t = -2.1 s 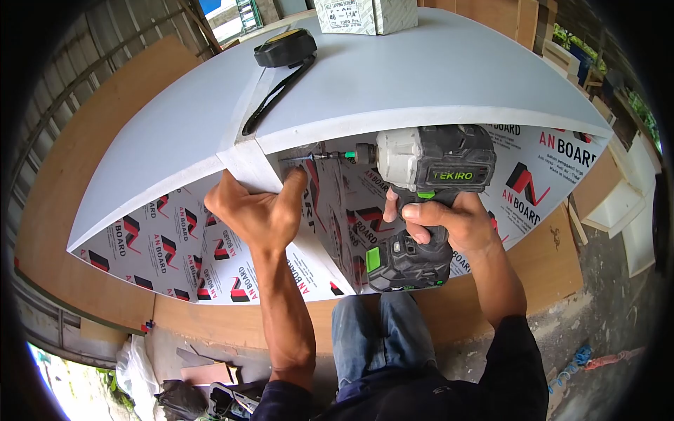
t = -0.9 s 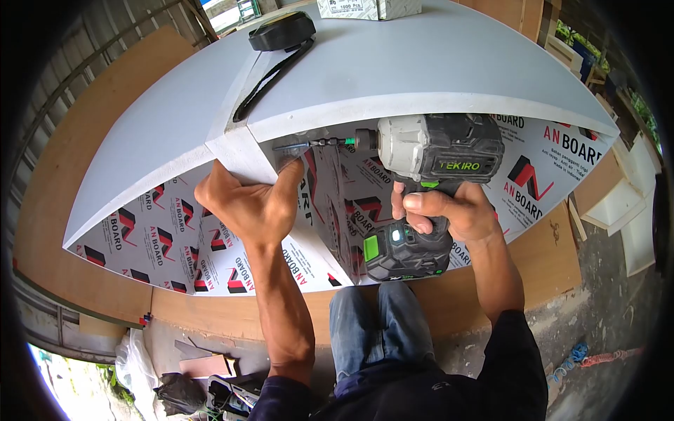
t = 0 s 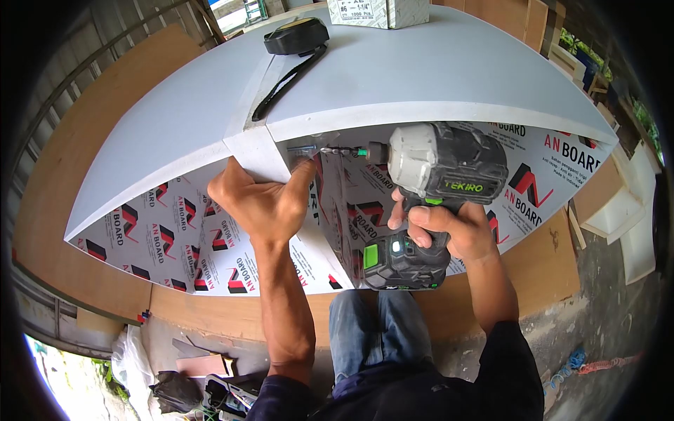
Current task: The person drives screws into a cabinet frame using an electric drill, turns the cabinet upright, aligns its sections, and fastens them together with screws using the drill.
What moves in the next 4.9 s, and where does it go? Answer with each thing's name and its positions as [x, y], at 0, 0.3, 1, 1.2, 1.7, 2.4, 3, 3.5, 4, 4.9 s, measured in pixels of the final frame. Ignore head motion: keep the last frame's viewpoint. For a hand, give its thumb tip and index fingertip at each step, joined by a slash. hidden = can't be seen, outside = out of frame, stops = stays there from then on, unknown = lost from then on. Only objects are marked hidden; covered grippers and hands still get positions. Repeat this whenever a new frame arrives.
black and green cordless drill: [432, 198] [524, 245] [510, 5] [482, 13] [476, 16] [475, 27] stops
white cabinet box with printed lining: [177, 192] [172, 193] [164, 204] [164, 214] [160, 221] [160, 215] [168, 203] [169, 198] [171, 196] [164, 188]
left hand: [300, 163]/[278, 149] [298, 160]/[271, 145] [301, 158]/[273, 154] [304, 161]/[275, 158] [298, 172]/[251, 179] [313, 171]/[245, 109] [297, 157]/[248, 108] [303, 161]/[247, 112] [300, 157]/[251, 109] [253, 158]/[277, 149]
right hand: [420, 217]/[403, 190] [485, 269]/[487, 234] unknown

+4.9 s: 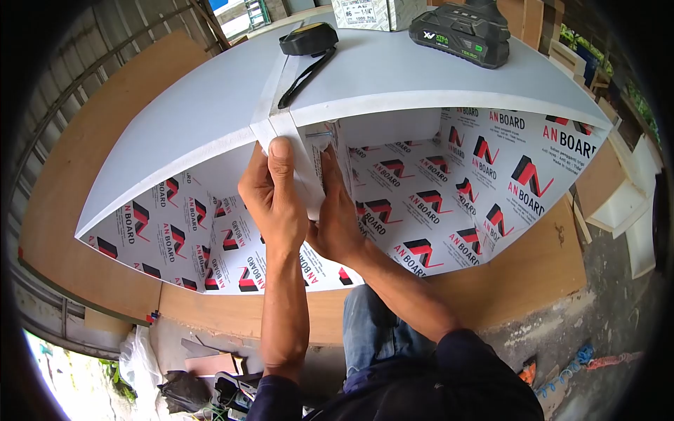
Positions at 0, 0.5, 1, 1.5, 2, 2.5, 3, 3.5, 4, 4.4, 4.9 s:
black and green cordless drill: [465, 29] [465, 29] [465, 29] [465, 29] [465, 29] [465, 29] [465, 29] [465, 29] [465, 29] [465, 29] [466, 15]
white cabinet box with printed lining: [187, 174] [187, 178] [189, 179] [186, 186] [187, 195] [179, 199] [178, 201] [175, 202] [175, 202] [175, 200] [176, 194]
left hand: [276, 143]/[295, 139] [342, 153]/[314, 140] [322, 158]/[307, 155] [322, 163]/[305, 156] [320, 164]/[305, 158] [320, 163]/[302, 155] [323, 163]/[302, 156] [322, 144]/[304, 154] [317, 146]/[306, 160] [321, 155]/[305, 154] [321, 164]/[306, 159]
right hand: [303, 205]/[330, 155] [289, 209]/[317, 153] [324, 227]/[335, 162] [364, 83]/[369, 74] [320, 38]/[344, 64] [272, 27]/[315, 52] [267, 72]/[298, 78] [285, 151]/[305, 132] [285, 150]/[301, 129] [317, 159]/[332, 123] outside

